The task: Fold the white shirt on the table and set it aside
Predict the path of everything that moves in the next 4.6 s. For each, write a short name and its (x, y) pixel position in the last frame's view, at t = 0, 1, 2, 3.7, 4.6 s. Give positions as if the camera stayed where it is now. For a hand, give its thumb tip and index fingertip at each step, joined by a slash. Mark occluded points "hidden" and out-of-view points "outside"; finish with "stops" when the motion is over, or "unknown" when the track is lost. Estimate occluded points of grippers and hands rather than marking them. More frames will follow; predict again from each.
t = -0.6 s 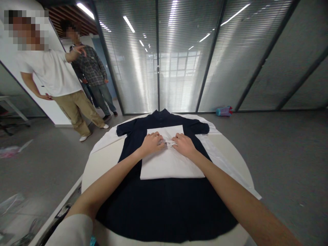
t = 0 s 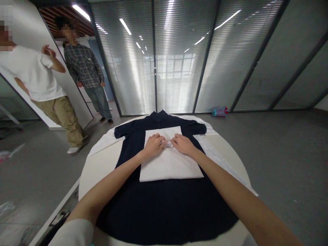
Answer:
folded white shirt: (168, 154) (169, 153) (169, 154) (170, 162) (172, 163)
left hand: (166, 144)/(165, 142) (172, 146)/(174, 145) (175, 153)/(178, 153) (147, 144)/(150, 144) (154, 174)/(152, 147)
right hand: (171, 140)/(172, 143) (164, 129)/(164, 125) (169, 134)/(167, 131) unknown

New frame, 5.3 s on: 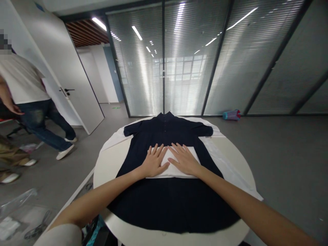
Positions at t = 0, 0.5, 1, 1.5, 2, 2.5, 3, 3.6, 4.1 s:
folded white shirt: (173, 163) (171, 163) (172, 163) (173, 162) (171, 164) (163, 163) (216, 147) (233, 155) (238, 155)
left hand: (169, 164)/(168, 148) (164, 159)/(164, 149) (169, 162)/(169, 148) (155, 136)/(156, 136) (152, 140)/(151, 136) (146, 141)/(146, 136) stops
right hand: (169, 160)/(168, 147) (169, 160)/(168, 147) (169, 158)/(168, 147) (168, 153)/(173, 153) (166, 154)/(170, 154) (160, 153)/(164, 151) (217, 137)/(216, 140) (226, 144)/(232, 139) (210, 143)/(210, 137)

